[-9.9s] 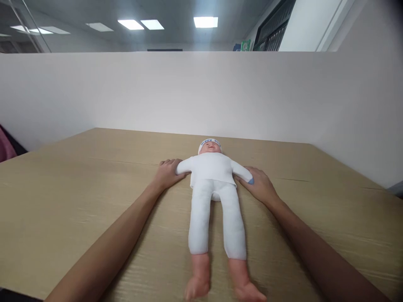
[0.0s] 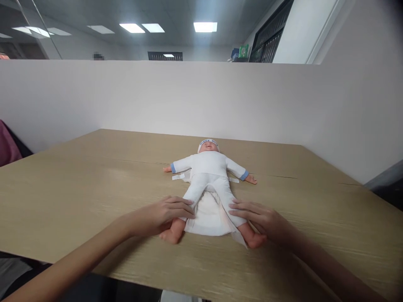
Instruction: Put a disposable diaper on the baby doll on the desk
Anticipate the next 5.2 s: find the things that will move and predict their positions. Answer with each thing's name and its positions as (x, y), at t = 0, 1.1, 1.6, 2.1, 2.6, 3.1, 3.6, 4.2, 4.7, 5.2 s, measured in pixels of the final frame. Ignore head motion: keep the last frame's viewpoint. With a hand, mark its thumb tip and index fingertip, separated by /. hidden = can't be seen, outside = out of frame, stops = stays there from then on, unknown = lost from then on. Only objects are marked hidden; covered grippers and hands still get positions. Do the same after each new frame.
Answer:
white disposable diaper with orange print: (209, 211) (210, 200) (209, 177) (207, 175) (207, 175) (207, 180) (209, 182) (208, 186) stops
left hand: (176, 225)/(197, 221) (193, 194)/(193, 196) (199, 156)/(196, 164) (200, 156)/(195, 163) (200, 157)/(195, 163) (200, 161)/(198, 167) (200, 157)/(205, 155) (229, 182)/(227, 172) stops
right hand: (247, 217)/(230, 215) (234, 202)/(231, 206) (225, 166)/(223, 172) (221, 163)/(220, 166) (220, 160)/(219, 153) (217, 170)/(211, 160) (237, 183)/(238, 182) (234, 187)/(241, 190) (236, 172)/(241, 181) (226, 169)/(229, 178)

